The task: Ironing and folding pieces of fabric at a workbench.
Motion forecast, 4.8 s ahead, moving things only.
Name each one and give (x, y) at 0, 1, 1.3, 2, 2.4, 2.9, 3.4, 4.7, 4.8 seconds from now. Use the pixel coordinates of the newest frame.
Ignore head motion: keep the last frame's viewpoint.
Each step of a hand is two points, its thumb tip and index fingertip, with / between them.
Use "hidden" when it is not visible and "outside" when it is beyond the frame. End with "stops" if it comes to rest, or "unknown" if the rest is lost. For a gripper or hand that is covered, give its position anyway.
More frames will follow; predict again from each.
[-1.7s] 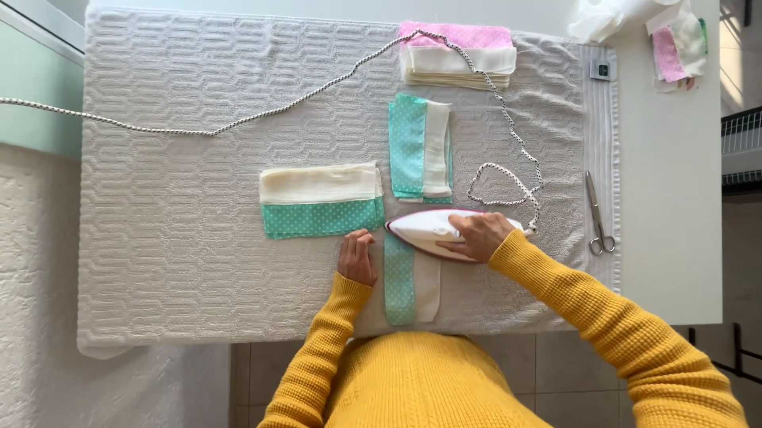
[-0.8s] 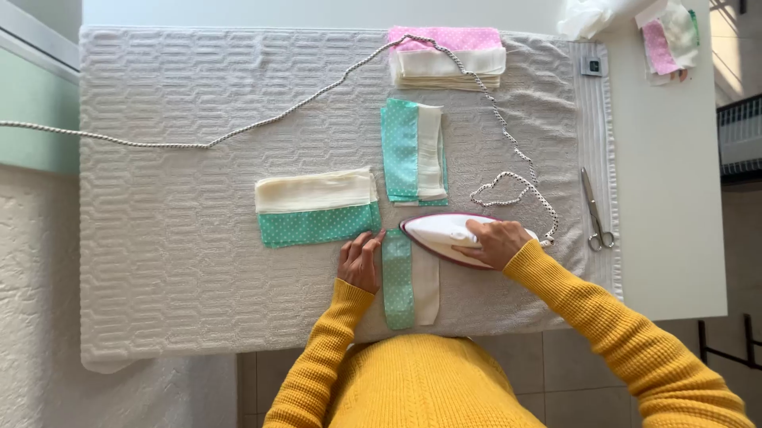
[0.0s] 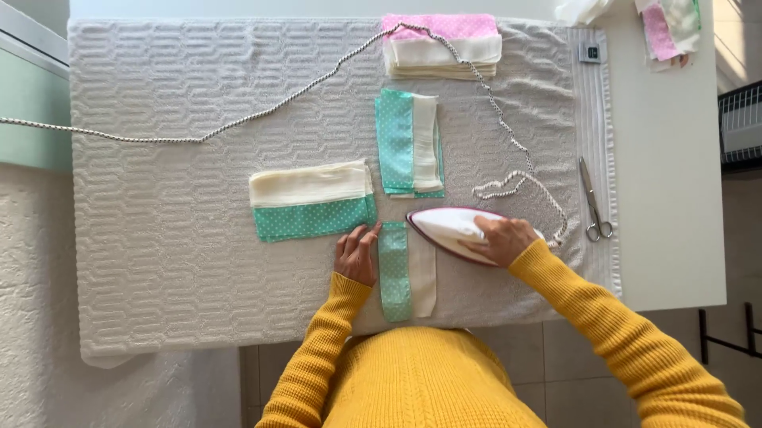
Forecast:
white and maroon iron: (472, 235) (527, 235) stops
teal polka-dot and cream fabric piece: (407, 271) (405, 275) (412, 267) (409, 246) (427, 279) (411, 264) stops
left hand: (364, 247)/(373, 231) (407, 228)/(401, 221) (410, 228)/(405, 219) (411, 244)/(392, 209) (417, 272)/(420, 262) (394, 224)/(387, 215) (386, 223)/(383, 214) (376, 233)/(390, 219) (380, 236)/(390, 221)
right hand: (463, 243)/(484, 229) (453, 267)/(465, 251) (415, 278)/(419, 259) (411, 233)/(402, 199) (443, 262)/(438, 248) (412, 231)/(413, 214) (423, 219)/(425, 211) (433, 226)/(428, 219) (433, 226)/(427, 219)

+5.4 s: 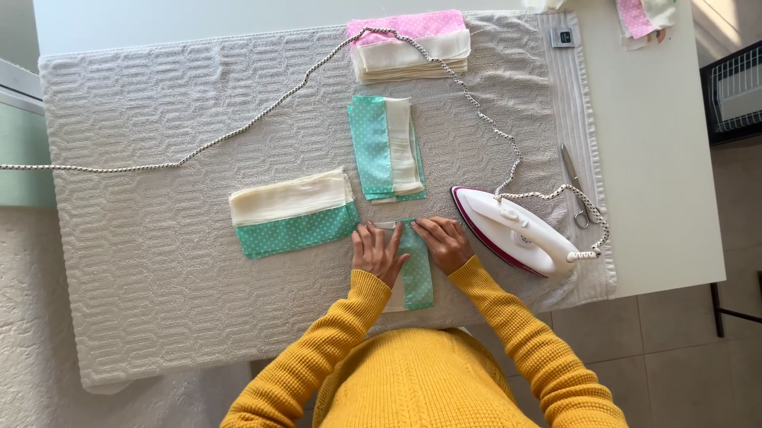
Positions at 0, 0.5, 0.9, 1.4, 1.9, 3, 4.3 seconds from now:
white and maroon iron: (512, 231) (512, 231) (507, 230) (470, 235) (462, 230) (471, 227) (430, 222)
left hand: (408, 255)/(401, 221) (406, 255)/(399, 222) (406, 254)/(399, 221) (405, 255)/(398, 222) (398, 258)/(387, 226) (397, 254)/(388, 225) (378, 262)/(367, 249)
right hand: (424, 236)/(415, 223) (431, 236)/(422, 224) (490, 225)/(512, 203) (447, 242)/(468, 224) (442, 238)/(459, 219) (451, 234)/(473, 221) (408, 234)/(433, 219)

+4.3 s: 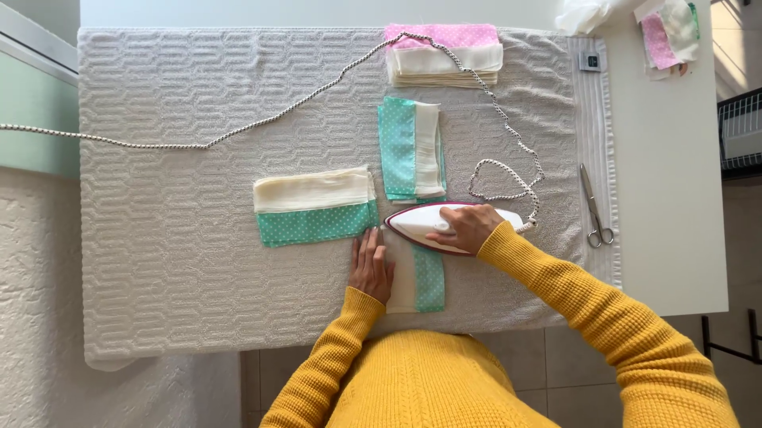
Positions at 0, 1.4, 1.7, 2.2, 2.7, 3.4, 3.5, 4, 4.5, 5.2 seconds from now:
white and maroon iron: (450, 226) (459, 237) (456, 238) (454, 240) (454, 242) (465, 243) (471, 247) (463, 267) (443, 282) (471, 300)
left hand: (393, 261)/(384, 247) (392, 242)/(397, 224) (393, 242)/(394, 223) (397, 241)/(395, 225) (396, 243)/(395, 225) (398, 243)/(396, 226) (398, 242)/(396, 226) (392, 246)/(402, 223) stops
right hand: (428, 235)/(453, 223) (439, 239)/(460, 230) (434, 238)/(453, 223) (433, 238)/(456, 230) (433, 239)/(455, 229) (442, 241)/(464, 233) (451, 243)/(472, 237) (465, 269)/(476, 261) (439, 276)/(453, 273) (470, 296)/(483, 289)

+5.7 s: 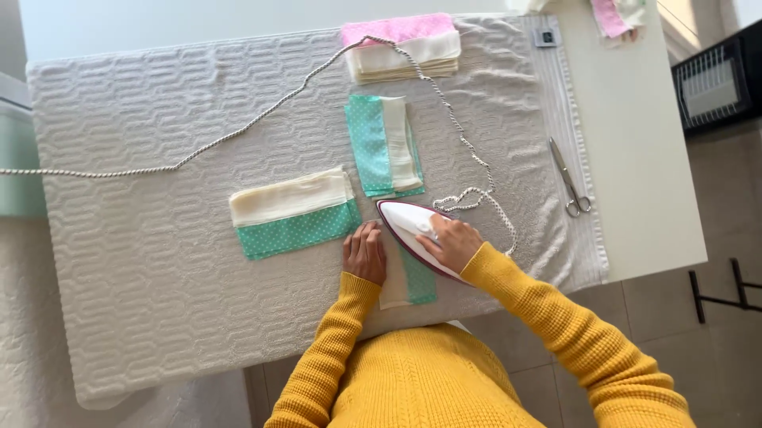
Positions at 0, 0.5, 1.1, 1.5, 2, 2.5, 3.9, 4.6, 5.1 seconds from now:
white and maroon iron: (431, 239) (466, 240) (432, 231) (471, 238) (522, 226) stops
teal polka-dot and cream fabric piece: (404, 267) (404, 267) (404, 267) (404, 267) (409, 250) (392, 143) (391, 128) stops
teal polka-dot and cream fabric piece: (294, 214) (294, 214) (294, 214) (294, 214) (294, 214) (294, 214) (315, 210) (417, 278) (410, 267)
left hand: (378, 240)/(376, 228) (378, 246)/(377, 224) (370, 246)/(371, 230) (376, 222)/(378, 213) (395, 218)/(388, 213) (378, 97)/(376, 81) (315, 226)/(316, 207) (392, 246)/(390, 241) (391, 221)/(389, 212)
right hand: (418, 237)/(433, 230) (459, 236)/(473, 227) (420, 232)/(438, 223) (462, 232)/(471, 219) (467, 225)/(481, 199) (394, 187)/(388, 178) (342, 225)/(349, 186) (430, 244)/(437, 245) (421, 219)/(423, 208)

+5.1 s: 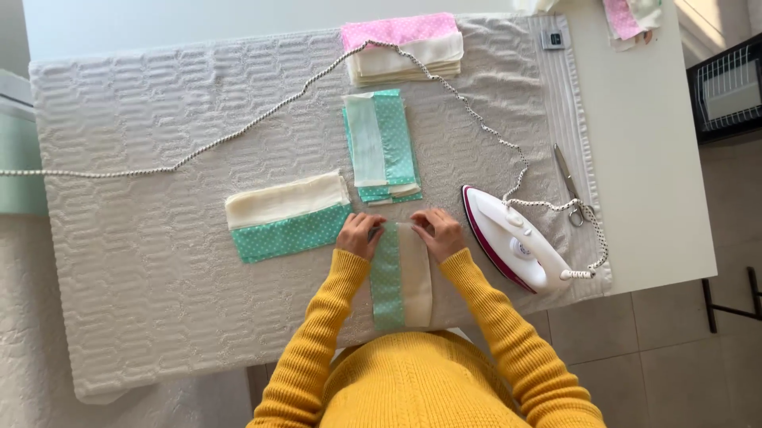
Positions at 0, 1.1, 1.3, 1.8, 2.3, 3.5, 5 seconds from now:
white and maroon iron: (513, 239) (513, 239) (513, 239) (513, 239) (513, 239) (483, 251) (467, 239)
left hand: (382, 229)/(380, 220) (377, 248)/(383, 229) (402, 254)/(402, 226) (401, 257)/(401, 228) (409, 257)/(404, 228) (418, 254)/(417, 225) (411, 256)/(399, 228)
right hand: (413, 227)/(415, 216) (423, 231)/(415, 224) (423, 232)/(415, 224) (421, 230)/(421, 226) (429, 232)/(423, 226) (476, 256)/(492, 240) (458, 244)/(478, 230)

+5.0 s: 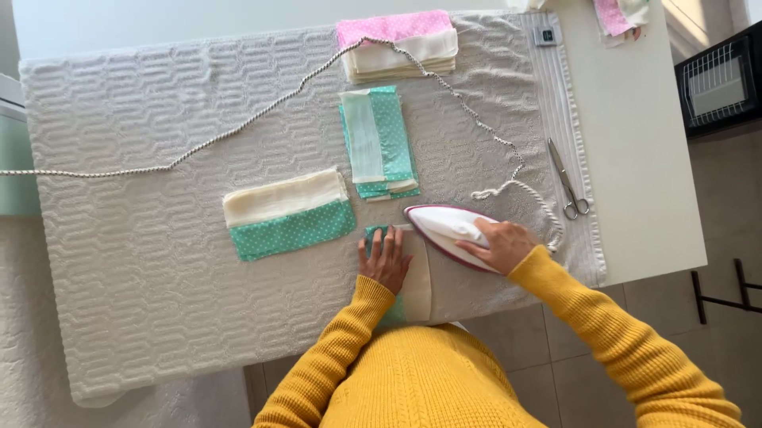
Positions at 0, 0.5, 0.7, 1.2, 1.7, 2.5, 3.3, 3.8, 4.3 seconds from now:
white and maroon iron: (467, 238) (466, 239) (455, 233) (432, 235) (424, 233) (426, 234) (424, 228) (429, 231) (442, 234)
left hand: (411, 257)/(400, 229) (394, 260)/(385, 238) (390, 262)/(382, 241) (373, 263)/(368, 250) (356, 260)/(352, 251) (353, 260)/(351, 251) (353, 260)/(349, 250) (357, 259)/(351, 242) (370, 258)/(360, 235)
right hand: (459, 243)/(477, 229) (460, 244)/(476, 229) (448, 242)/(467, 228) (423, 243)/(441, 229) (412, 245)/(430, 229) (415, 243)/(435, 229) (416, 242)/(434, 223) (419, 242)/(440, 226) (433, 245)/(453, 230)

